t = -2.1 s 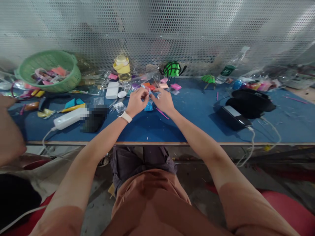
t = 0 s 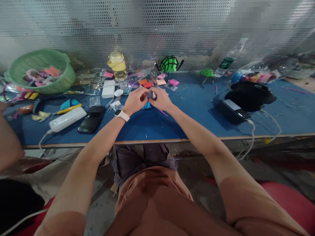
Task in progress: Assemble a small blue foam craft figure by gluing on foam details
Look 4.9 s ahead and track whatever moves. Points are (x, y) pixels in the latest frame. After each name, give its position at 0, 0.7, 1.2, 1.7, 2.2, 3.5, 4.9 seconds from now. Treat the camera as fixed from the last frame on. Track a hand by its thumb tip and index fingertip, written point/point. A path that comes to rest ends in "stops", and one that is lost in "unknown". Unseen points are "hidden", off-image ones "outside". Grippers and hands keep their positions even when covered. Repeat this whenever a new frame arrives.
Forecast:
white foam clay piece: (154, 96) (158, 88) (161, 82) (163, 85) (164, 87) (155, 92) (156, 94)
small clear bag with light blue clay: (149, 94) (135, 94) (130, 98) stops
left hand: (144, 97)/(148, 96) (134, 97)/(133, 99) (147, 104)/(148, 99) (143, 100)/(144, 98) (146, 100)/(150, 97) (154, 94)/(155, 92) (157, 93)/(157, 95)
right hand: (149, 99)/(146, 96) (153, 82)/(147, 86) (158, 80)/(151, 78) (154, 87)/(151, 85) (158, 88)/(159, 87) (157, 91)/(155, 99) (156, 91)/(156, 91)

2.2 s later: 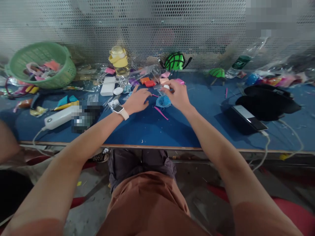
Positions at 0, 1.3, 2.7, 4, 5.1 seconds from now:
white foam clay piece: (166, 87) (155, 92) (157, 95) (157, 93) (157, 96)
left hand: (146, 100)/(151, 97) (155, 94)/(156, 92) (157, 94)/(158, 95) (157, 93)/(158, 93) (161, 93)/(158, 94)
right hand: (159, 87)/(161, 87) (157, 92)/(155, 99) (156, 92)/(156, 91) (153, 96)/(157, 97) (156, 93)/(159, 96)

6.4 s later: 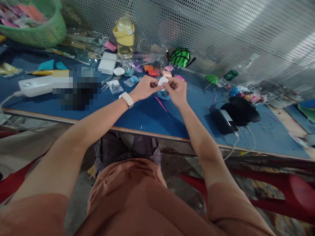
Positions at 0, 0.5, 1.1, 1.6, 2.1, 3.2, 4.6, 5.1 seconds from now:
blue dome-shaped foam figure: (163, 94) (163, 94) (165, 93) (161, 82) (157, 72) (156, 80) (158, 83) (159, 83)
white foam clay piece: (163, 83) (168, 82) (172, 86) (176, 76) (162, 83) (165, 81) (155, 88) (158, 86)
left hand: (167, 87)/(156, 91) (162, 83)/(157, 89) (162, 101)/(163, 85) (164, 93)/(161, 80) (154, 79)/(156, 69) (156, 78)/(155, 76) (153, 67)/(162, 75) (152, 77)/(159, 76)
right hand: (163, 82)/(162, 84) (171, 75)/(167, 82) (170, 78)/(172, 85) (183, 65)/(171, 72) (166, 74)/(163, 83) (165, 77)/(164, 83) (155, 86)/(153, 85) (156, 83)/(156, 83)

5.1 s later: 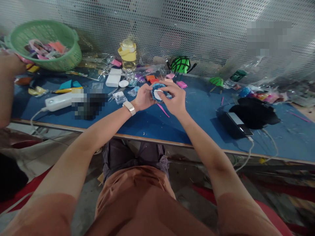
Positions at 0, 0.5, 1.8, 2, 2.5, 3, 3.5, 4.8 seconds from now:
blue dome-shaped foam figure: (158, 92) (160, 93) (162, 93) (163, 93) (164, 94) (163, 92) (166, 92) (167, 94)
white foam clay piece: (158, 94) (161, 93) (164, 96) (162, 96) (161, 97) (162, 94) (165, 95) (167, 97)
left hand: (153, 87)/(159, 85) (156, 92)/(163, 87) (158, 94)/(164, 83) (158, 94)/(164, 83) (161, 95)/(167, 84) (162, 100)/(170, 82) (166, 99)/(172, 81) (168, 92)/(174, 85)
right hand: (156, 92)/(156, 92) (160, 90)/(159, 90) (160, 93)/(164, 94) (159, 93)/(163, 94) (158, 93)/(162, 94) (159, 92)/(163, 94) (163, 88)/(166, 92) (165, 87)/(170, 86)

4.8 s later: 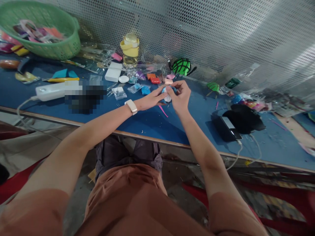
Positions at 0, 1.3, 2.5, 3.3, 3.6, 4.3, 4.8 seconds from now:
blue dome-shaped foam figure: (168, 94) (165, 86) (165, 86) (165, 86) (165, 86) (162, 84) (164, 86)
white foam clay piece: (167, 97) (161, 87) (163, 90) (164, 90) (163, 90) (159, 86) (160, 87)
left hand: (169, 92)/(174, 85) (165, 85)/(168, 80) (167, 88)/(172, 80) (167, 87)/(172, 80) (166, 84)/(171, 82) (159, 72)/(165, 81) (161, 73)/(167, 83)
right hand: (167, 86)/(170, 86) (160, 89)/(167, 77) (164, 88)/(162, 85) (167, 87)/(163, 86) (166, 87)/(163, 86) (164, 88)/(170, 73) (160, 90)/(161, 83)

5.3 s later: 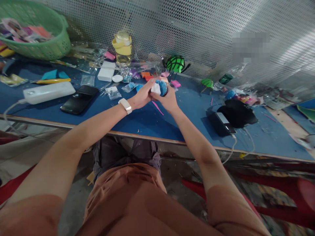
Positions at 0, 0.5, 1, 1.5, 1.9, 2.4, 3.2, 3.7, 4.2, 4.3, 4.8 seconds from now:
blue dome-shaped foam figure: (160, 88) (165, 84) (164, 82) (162, 91) (161, 90) (161, 88) (162, 87) (161, 87) (163, 85) stops
white foam clay piece: (156, 88) (162, 84) (165, 87) (161, 94) (161, 94) (158, 91) stops
left hand: (156, 75)/(164, 81) (160, 82)/(160, 78) (162, 90)/(165, 77) (162, 88)/(164, 85) (163, 88)/(161, 86) (162, 84)/(157, 84) stops
right hand: (149, 93)/(154, 85) (162, 83)/(159, 80) (162, 88)/(163, 73) (163, 86)/(160, 78) (161, 84)/(159, 82) (159, 85)/(156, 82) (160, 85)/(158, 84) (161, 86)/(160, 81) (161, 86)/(160, 79) (161, 85)/(160, 80) (164, 84)/(159, 80)

